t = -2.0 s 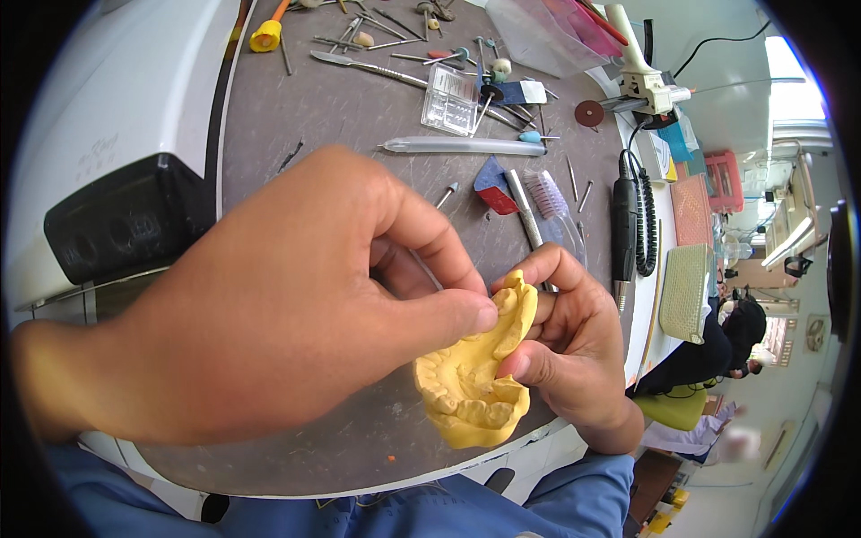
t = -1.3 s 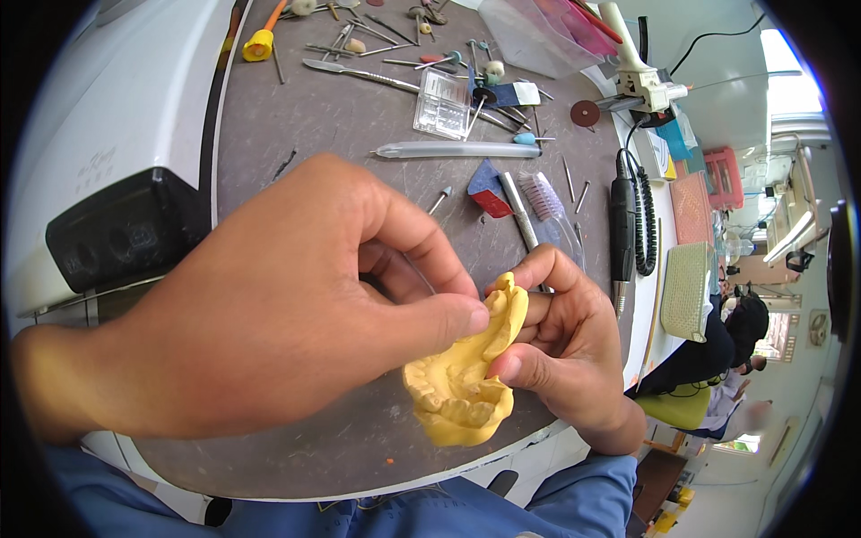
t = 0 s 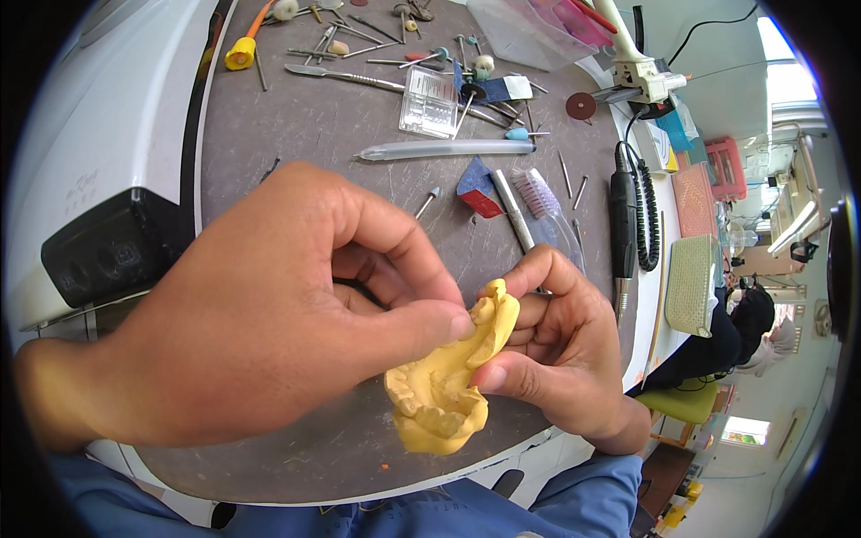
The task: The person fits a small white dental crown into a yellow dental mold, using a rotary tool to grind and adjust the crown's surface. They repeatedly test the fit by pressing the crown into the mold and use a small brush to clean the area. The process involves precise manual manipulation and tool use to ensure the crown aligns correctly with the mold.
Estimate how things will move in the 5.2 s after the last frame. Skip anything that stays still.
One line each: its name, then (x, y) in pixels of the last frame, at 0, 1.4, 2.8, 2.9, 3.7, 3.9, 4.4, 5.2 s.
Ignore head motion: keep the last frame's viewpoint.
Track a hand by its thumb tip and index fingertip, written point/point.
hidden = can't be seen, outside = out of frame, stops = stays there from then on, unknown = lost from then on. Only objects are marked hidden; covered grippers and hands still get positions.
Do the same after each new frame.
yellow dental mold: (448, 373) (455, 376) (462, 375) (445, 372) (470, 354) (464, 342) (469, 335) (458, 382)
small white dental crown: (480, 311) hidden (468, 321) (421, 286) hidden hidden hidden (384, 262)
silver craft knife: (513, 215) (513, 215) (513, 215) (513, 215) (528, 235) (592, 257) (580, 393) (537, 452)
left hand: (442, 330)/(429, 322) (440, 326)/(425, 321) (426, 334)/(419, 310) (388, 315)/(397, 277) (437, 437)/(462, 335) (436, 395)/(481, 306) (402, 388)/(489, 312) (431, 425)/(513, 357)
right hand: (472, 382)/(498, 288) (485, 377)/(497, 292) (474, 382)/(489, 284) (472, 379)/(483, 286) (544, 286)/(553, 251) (562, 280)/(587, 246) (498, 371)/(533, 348) (452, 453)/(492, 432)

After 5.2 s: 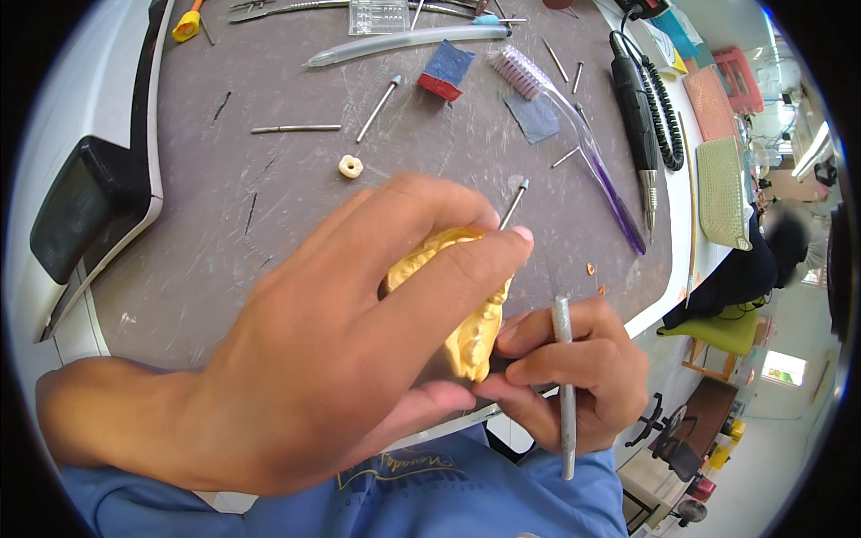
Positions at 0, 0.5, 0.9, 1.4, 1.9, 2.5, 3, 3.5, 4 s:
yellow dental mold: (464, 299) (466, 295) (479, 304) (481, 322) (479, 321) (466, 316) (433, 290) (462, 288) (471, 303)
silver craft knife: (565, 377) (577, 422) (582, 410) (580, 419) (578, 426) (574, 427) (562, 419) (567, 412) (571, 420)
left hand: (441, 357)/(520, 253) (448, 342)/(516, 289) (465, 359)/(540, 290) (476, 360)/(548, 288) (474, 367)/(546, 290) (445, 362)/(498, 308) (445, 353)/(486, 283) (461, 363)/(503, 281) (463, 365)/(513, 298)
right hand: (471, 391)/(513, 358) (514, 426)/(554, 404) (509, 403)/(548, 387) (502, 400)/(541, 389) (501, 393)/(542, 389) (496, 402)/(533, 390) (496, 402)/(537, 394) (494, 395)/(531, 382) (501, 399)/(540, 388)

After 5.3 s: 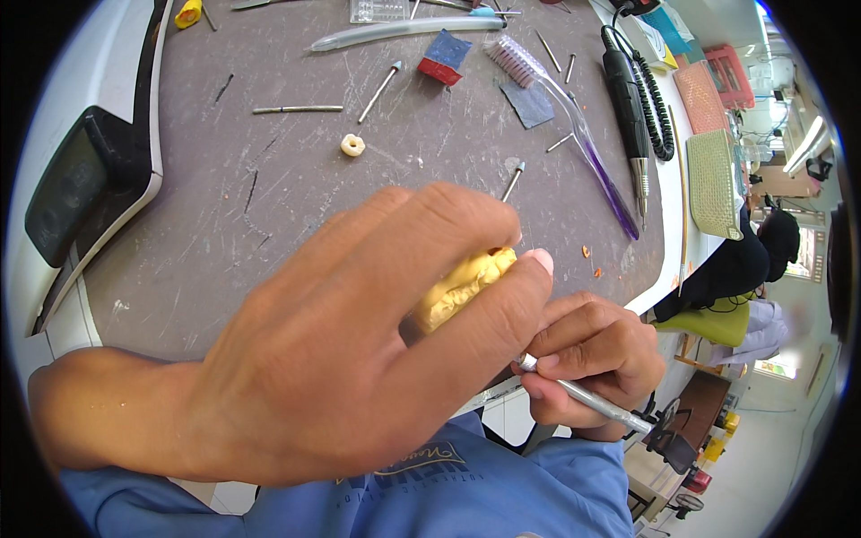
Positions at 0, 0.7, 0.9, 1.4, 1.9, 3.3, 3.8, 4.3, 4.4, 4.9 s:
yellow dental mold: (461, 286) (473, 289) (474, 299) (478, 305) (473, 298) (514, 400) (443, 106) (442, 129) (445, 131) (446, 138)
small white dental crown: (352, 144) (352, 144) (352, 144) (352, 144) (352, 144) (352, 144) (550, 64) (485, 112) (480, 120) (476, 134)
silver craft knife: (579, 391) (617, 226) (677, 319) (604, 378) (624, 397) (531, 62) stops
purple toothbrush: (577, 121) (579, 116) (633, 204) (539, 341) (552, 366) (573, 64) stops
left hand: (458, 364)/(528, 265) (426, 354)/(518, 231) (433, 361)/(519, 247) (430, 353)/(513, 246) (438, 356)/(525, 249) (499, 443)/(561, 357) (465, 144)/(432, 45) (469, 179)/(439, 66) (467, 181)/(437, 67) (476, 184)/(443, 74)
right hand: (507, 375)/(541, 363) (603, 172)/(608, 133) (632, 245)/(651, 210) (574, 364)/(558, 332) (601, 379)/(603, 354) (414, 137)/(384, 109) (568, 88)/(540, 56) (511, 129)/(477, 101) (509, 134)/(479, 110) (507, 138)/(484, 123)

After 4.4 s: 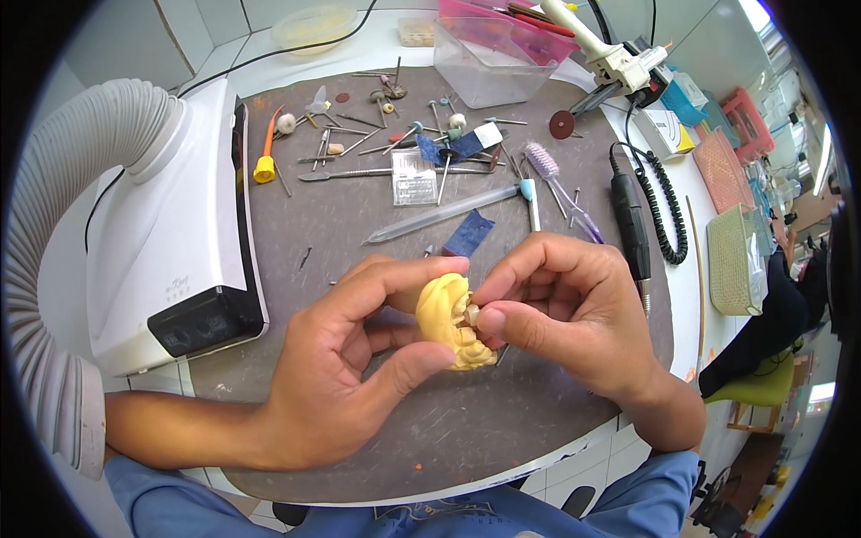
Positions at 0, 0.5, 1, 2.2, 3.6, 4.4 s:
small white dental crown: (472, 315) (470, 324) (469, 325) (465, 329) (450, 314) (447, 318)
left hand: (457, 362)/(451, 263) (462, 364)/(454, 270) (460, 366)/(451, 270) (466, 372)/(452, 272) (440, 355)/(432, 255) (440, 353)/(419, 260)
right hand: (491, 322)/(478, 298) (490, 325)/(481, 306) (484, 316)/(480, 312) (481, 322)/(479, 321) (499, 308)/(486, 298) (483, 336)/(465, 316)

